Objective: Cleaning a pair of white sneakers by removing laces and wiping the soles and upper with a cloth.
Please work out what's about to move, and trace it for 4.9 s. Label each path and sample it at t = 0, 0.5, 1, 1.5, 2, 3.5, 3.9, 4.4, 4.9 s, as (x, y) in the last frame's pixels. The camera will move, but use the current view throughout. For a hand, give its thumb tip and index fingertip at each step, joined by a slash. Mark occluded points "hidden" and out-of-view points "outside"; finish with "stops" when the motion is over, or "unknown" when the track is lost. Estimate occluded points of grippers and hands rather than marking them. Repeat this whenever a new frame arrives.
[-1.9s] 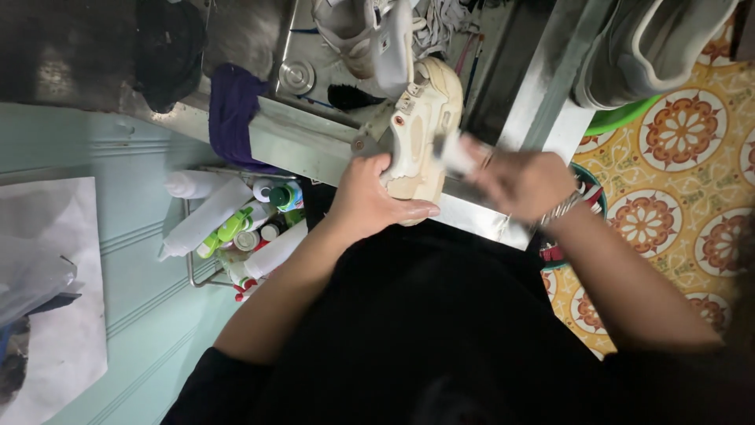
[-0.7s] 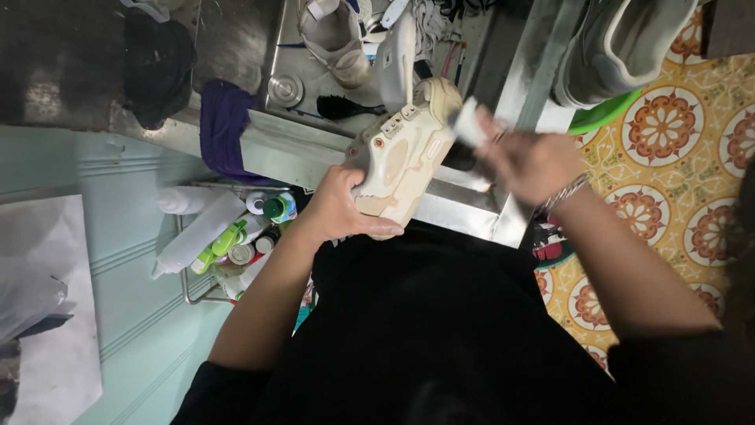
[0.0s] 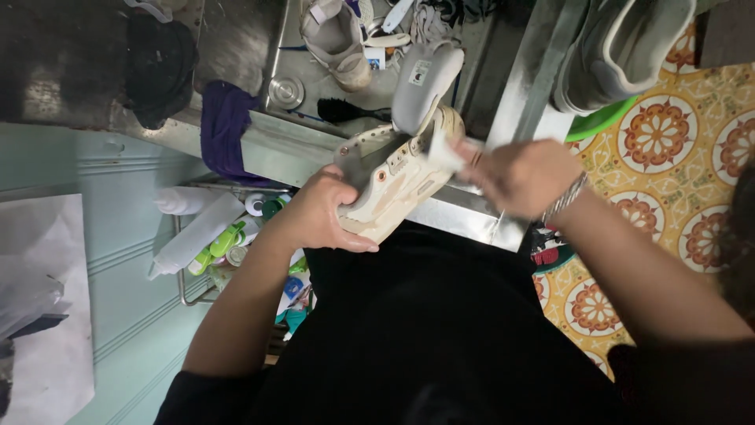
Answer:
cream-white sneaker without laces: (399, 175) (384, 181) (367, 182) (324, 164) (337, 160) (360, 163) (356, 166) (357, 164) (358, 161)
small white scrub brush: (445, 150) (447, 143) (456, 96) (438, 110) (423, 121) (433, 162) (458, 148) (452, 159) (427, 197)
left hand: (369, 250)/(335, 215) (354, 258)/(322, 224) (335, 248)/(310, 221) (300, 215)/(282, 132) (384, 190)/(339, 130) (428, 179)/(413, 147) (427, 195)/(420, 140) (420, 187)/(423, 140) (416, 195)/(421, 149)
right hand: (465, 176)/(456, 153) (471, 175)/(463, 160) (470, 136)/(473, 124) (419, 130)/(430, 129) (427, 127)/(439, 126) (447, 195)/(443, 161) (467, 176)/(467, 144) (462, 188)/(462, 150) (444, 223)/(432, 188)

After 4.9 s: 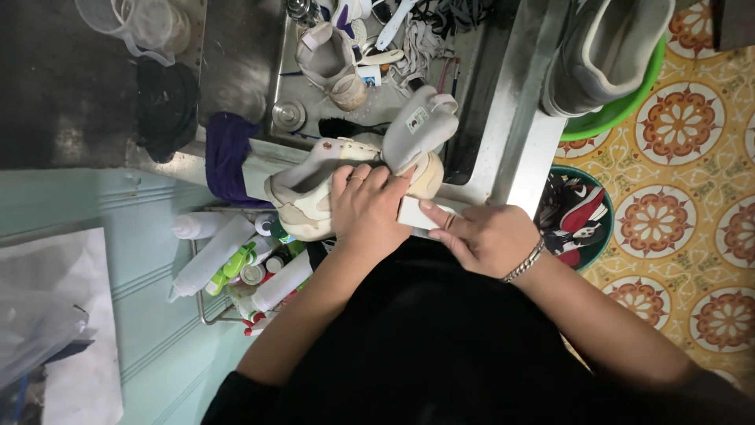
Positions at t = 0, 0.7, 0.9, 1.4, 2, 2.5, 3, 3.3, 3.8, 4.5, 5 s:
cream-white sneaker without laces: (350, 183) (357, 186) (354, 183) (363, 176) (395, 157) (372, 155) (312, 162) (333, 168) (386, 143) (400, 137) (392, 142)
small white scrub brush: (420, 214) (458, 172) (433, 204) (427, 189) (411, 187) (469, 76) (431, 120) (416, 136) (448, 185) (450, 179) (430, 194)
left hand: (410, 212)/(410, 168) (411, 223)/(414, 184) (412, 218)/(413, 178) (413, 210)/(413, 153) (413, 195)/(404, 143) (370, 183)/(374, 129) (338, 202)/(306, 139) (386, 209)/(339, 161) (439, 189)/(439, 157) (440, 183)/(431, 137) (432, 184)/(417, 141)
right hand: (439, 239)/(425, 205) (469, 194)/(466, 171) (450, 232)/(437, 198) (444, 215)/(436, 180) (431, 215)/(424, 178) (474, 116)/(484, 71) (422, 148)/(427, 144) (423, 153)/(426, 139) (471, 213)/(471, 179) (463, 212)/(461, 179) (459, 210)/(459, 177)

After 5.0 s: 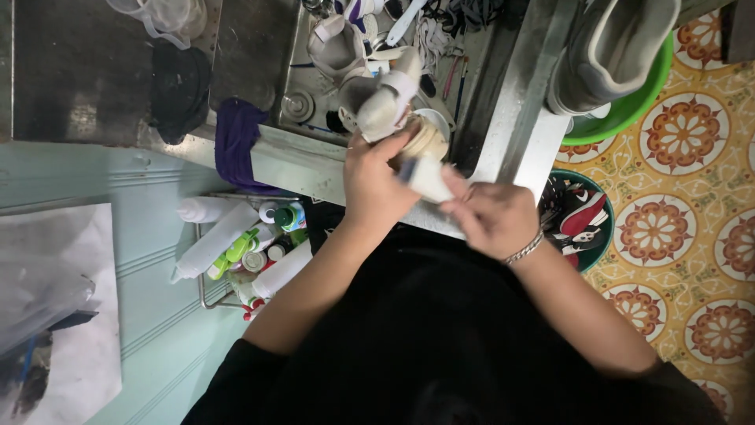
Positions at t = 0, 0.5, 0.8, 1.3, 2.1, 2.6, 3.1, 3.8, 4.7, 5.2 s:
cream-white sneaker without laces: (392, 124) (372, 139) (358, 136) (358, 143) (377, 149) (382, 142) (390, 143) (389, 146) (349, 147) (337, 151)
small white scrub brush: (427, 178) (433, 151) (402, 163) (383, 190) (408, 193) (414, 194) (426, 199) (431, 187) (380, 195) (380, 184)
left hand: (428, 168)/(416, 124) (403, 183)/(382, 141) (381, 187)/(360, 158) (373, 190)/(343, 182) (380, 207)/(365, 191) (399, 210)/(392, 186) (425, 218)/(406, 183) (418, 217)/(398, 189) (369, 212)/(339, 154) (365, 213)/(336, 160)
right hand: (454, 196)/(456, 163) (445, 184)/(445, 168) (416, 199)/(411, 174) (408, 207)/(404, 175) (431, 212)/(415, 184) (439, 213)/(424, 180) (445, 225)/(435, 198) (447, 214)/(439, 184) (401, 230)/(388, 197) (404, 205)/(396, 175)

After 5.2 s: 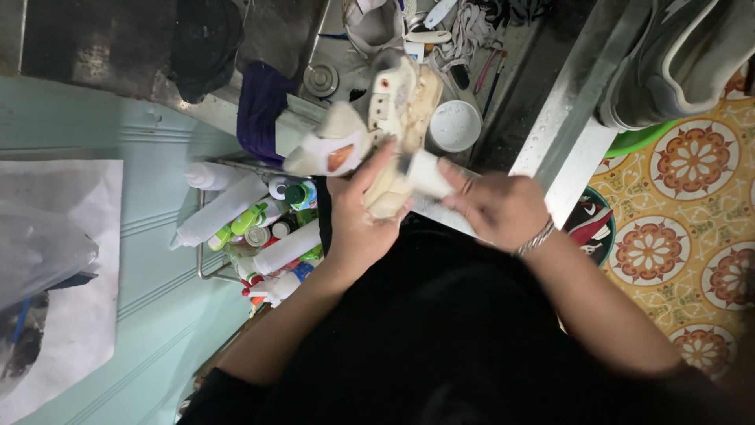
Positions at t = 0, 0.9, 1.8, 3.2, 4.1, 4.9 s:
cream-white sneaker without laces: (395, 132) (399, 126) (389, 134) (423, 131) (469, 149) (437, 152)
small white scrub brush: (427, 174) (440, 172) (477, 104) (506, 191) (512, 173) (499, 132)
left hand: (412, 202)/(395, 142) (424, 198)/(405, 134) (413, 188)/(376, 131) (466, 203)/(481, 164) (453, 212)/(452, 179) (440, 217)/(420, 160)
right hand: (449, 199)/(446, 166) (463, 191)/(462, 154) (489, 131)/(491, 100) (522, 219)/(528, 186) (526, 203)/(531, 174) (497, 174)/(498, 154)

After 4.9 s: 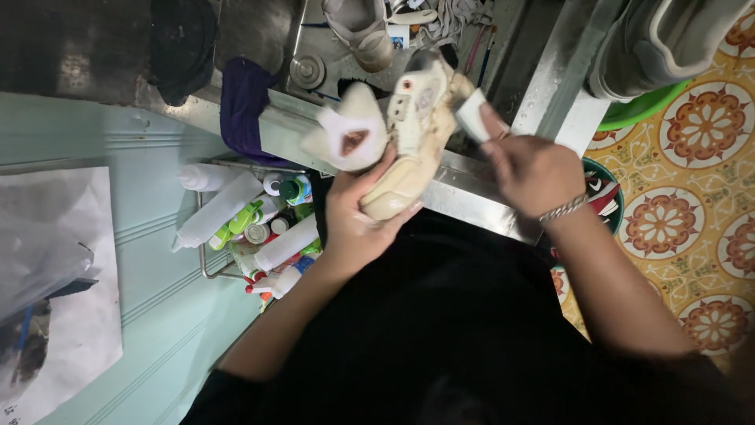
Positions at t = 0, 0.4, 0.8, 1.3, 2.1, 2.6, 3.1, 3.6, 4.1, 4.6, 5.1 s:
cream-white sneaker without laces: (410, 142) (380, 153) (352, 162) (359, 158) (382, 153) (385, 153) (386, 151) (388, 150) (393, 152) (393, 149) (407, 146)
small white scrub brush: (474, 117) (466, 96) (468, 86) (471, 73) (399, 141) (392, 154) (448, 104) (440, 121) (420, 154) (434, 147) (451, 149)
left hand: (419, 207)/(393, 151) (373, 222)/(347, 169) (345, 233)/(318, 194) (355, 232)/(337, 191) (370, 217)/(366, 195) (371, 214)/(372, 195) (369, 218)/(369, 196) (374, 214)/(376, 195) (376, 219)/(382, 200) (383, 213)/(386, 199) (385, 216)/(391, 200)
right hand: (476, 160)/(475, 139) (468, 137)/(477, 88) (443, 114)/(450, 110) (487, 110)/(486, 59) (420, 176)/(412, 137) (412, 184)/(404, 151) (462, 134)/(463, 116) (461, 153)/(464, 153) (447, 186)/(440, 165) (456, 175)/(454, 160) (469, 175)/(462, 147)

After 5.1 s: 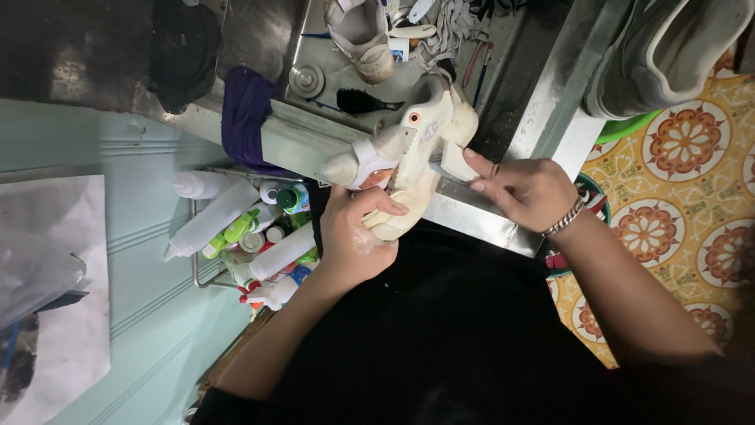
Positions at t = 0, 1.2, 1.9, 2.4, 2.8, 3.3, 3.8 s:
cream-white sneaker without laces: (415, 159) (421, 163) (418, 154) (397, 177) (399, 172) (403, 170) (402, 167)
small white scrub brush: (457, 162) (440, 178) (420, 210) (429, 180) (449, 163) (447, 171) (443, 175)
left hand: (392, 228)/(399, 212) (405, 231)/(413, 159) (399, 224)/(399, 158) (380, 239)/(393, 182) (385, 242)/(402, 188) (383, 241)/(414, 194) (384, 237)/(417, 194)
right hand: (475, 188)/(468, 160) (465, 208)/(464, 192) (447, 234)/(433, 205) (452, 210)/(441, 173) (478, 183)/(482, 182) (475, 196)/(464, 177) (469, 201)/(458, 177)

